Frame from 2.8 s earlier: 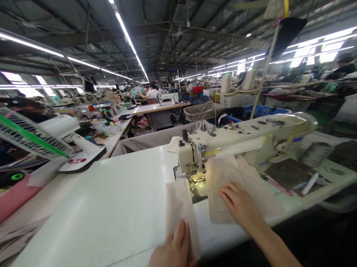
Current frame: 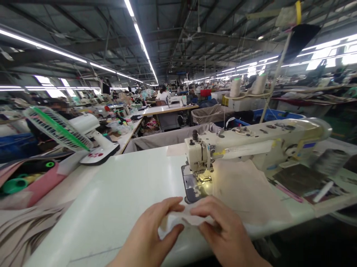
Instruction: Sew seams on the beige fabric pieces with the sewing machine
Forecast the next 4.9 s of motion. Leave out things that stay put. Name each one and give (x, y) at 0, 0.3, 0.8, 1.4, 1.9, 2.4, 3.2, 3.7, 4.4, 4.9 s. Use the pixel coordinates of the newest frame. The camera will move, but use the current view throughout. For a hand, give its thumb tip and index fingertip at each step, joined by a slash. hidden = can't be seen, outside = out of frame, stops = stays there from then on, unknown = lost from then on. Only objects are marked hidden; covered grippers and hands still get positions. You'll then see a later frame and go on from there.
beige fabric piece: (187, 217) (184, 196) (182, 223) (181, 205) (181, 204) (181, 204) (180, 206) (182, 209) (185, 206) (187, 185)
left hand: (175, 223)/(182, 211) (154, 200)/(166, 193) (155, 251)/(171, 245) (164, 206)/(166, 210) (164, 204)/(163, 210) (164, 206)/(163, 211) (162, 199)/(159, 207) (159, 202)/(156, 210) (162, 204)/(167, 205) (187, 175)/(183, 171)
right hand: (197, 217)/(189, 214) (207, 193)/(202, 191) (211, 233)/(200, 234) (205, 200)/(208, 194) (202, 201)/(198, 201) (201, 200)/(197, 200) (203, 199)/(200, 205) (203, 200)/(200, 205) (203, 201)/(201, 201) (199, 206)/(198, 198)

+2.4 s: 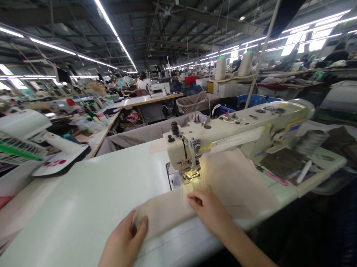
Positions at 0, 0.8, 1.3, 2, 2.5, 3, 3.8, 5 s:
beige fabric piece: (167, 210) (166, 213) (169, 215) (172, 210) (173, 186) (174, 179) (173, 176) (170, 168)
left hand: (146, 218)/(146, 222) (143, 210)/(141, 219) (141, 213)/(138, 223) (145, 214)/(151, 213) (173, 174)/(169, 169) (177, 169)/(178, 162) (177, 167)/(178, 161) (179, 184)/(185, 179)
right hand: (190, 201)/(185, 201) (191, 199)/(189, 206) (192, 201)/(189, 206) (192, 201)/(190, 202) (188, 207)/(186, 200) (185, 204)/(184, 194) (185, 201)/(184, 194) (188, 199)/(184, 189)

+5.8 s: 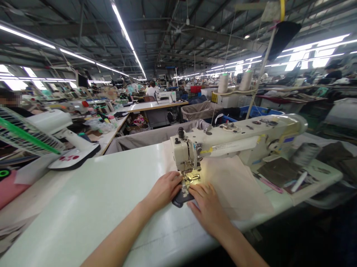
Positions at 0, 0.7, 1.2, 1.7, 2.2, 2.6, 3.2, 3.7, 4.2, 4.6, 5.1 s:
beige fabric piece: (173, 168) (160, 199) (165, 204) (165, 204) (165, 203) (165, 201) (164, 183) (164, 181) (162, 189) (166, 202) (164, 203)
left hand: (181, 185)/(185, 179) (179, 190)/(184, 193) (186, 194)/(187, 192) (186, 194)/(188, 190) (186, 194)/(189, 190) (188, 210)/(193, 204) (185, 188)/(186, 190) (183, 184)/(186, 184) (171, 180)/(178, 180) (150, 192)/(150, 194) (176, 196)/(183, 185)
right hand: (190, 200)/(187, 192) (190, 202)/(185, 196) (191, 201)/(187, 195) (191, 201)/(187, 196) (191, 200)/(186, 195) (195, 206)/(188, 200) (189, 188)/(187, 185) (190, 198)/(186, 191) (198, 194)/(190, 189) (201, 205)/(188, 205) (199, 204)/(188, 199)

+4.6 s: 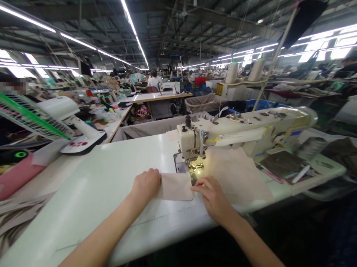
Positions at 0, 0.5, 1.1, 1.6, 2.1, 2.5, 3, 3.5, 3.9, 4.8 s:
beige fabric piece: (170, 186) (168, 186) (170, 188) (170, 189) (170, 189) (167, 188) (169, 181) (169, 180) (170, 179) (168, 165)
left hand: (155, 177)/(155, 179) (179, 181)/(186, 172) (176, 178)/(180, 168) (180, 183)/(179, 168) (180, 182)/(178, 167) (190, 188)/(195, 179) (189, 180)/(193, 173) (189, 178)/(193, 173) (191, 189)/(195, 188) (186, 171)/(190, 169)
right hand: (203, 190)/(190, 189) (201, 189)/(191, 184) (191, 191)/(189, 172) (194, 196)/(187, 171) (195, 197)/(189, 192) (196, 196)/(190, 195) (196, 186)/(191, 187) (196, 186)/(191, 186) (198, 190)/(190, 187) (194, 182)/(189, 180)

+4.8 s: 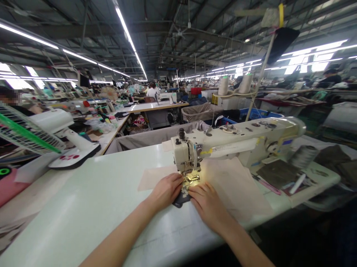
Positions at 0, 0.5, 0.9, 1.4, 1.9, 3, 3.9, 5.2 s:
beige fabric piece: (163, 179) (163, 179) (164, 179) (166, 180) (195, 226) (162, 182) (193, 229) (189, 215)
left hand: (183, 185)/(187, 182) (182, 185)/(187, 181) (181, 185)/(186, 181) (181, 184)/(186, 181) (185, 199)/(189, 200) (177, 185)/(181, 176) (183, 197)/(185, 193) (186, 213)/(194, 205)
right hand: (192, 197)/(186, 195) (192, 197)/(185, 195) (192, 197)/(186, 195) (191, 197)/(185, 195) (193, 206)/(187, 204) (192, 211)/(187, 204) (191, 207)/(187, 200) (193, 215)/(189, 206)

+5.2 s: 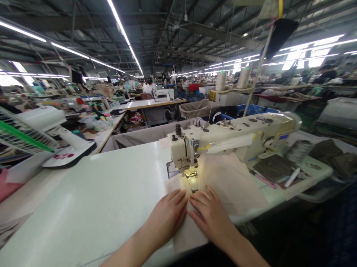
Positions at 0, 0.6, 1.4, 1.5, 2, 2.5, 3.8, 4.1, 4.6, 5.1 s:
beige fabric piece: (186, 211) (179, 192) (163, 160) (156, 148) stops
beige fabric piece: (225, 183) (225, 183) (223, 182) (223, 181) (222, 182) (223, 179) (226, 173) (224, 195) (165, 225) (166, 199)
left hand: (184, 209)/(191, 201) (179, 190)/(185, 186) (167, 181)/(170, 173) (168, 181)/(170, 173) (200, 194)/(206, 188) (206, 202)/(206, 200) (202, 186)/(214, 179) (187, 213)/(211, 204) (135, 255)/(153, 239) (144, 199)/(145, 210)
right hand: (191, 211)/(186, 203) (185, 195)/(182, 190) (217, 203)/(209, 198) (217, 202)/(209, 198) (215, 193)/(211, 196) (210, 183)/(209, 186) (243, 191)/(231, 180) (249, 206)/(233, 192) (201, 242)/(183, 225) (191, 192)/(194, 184)

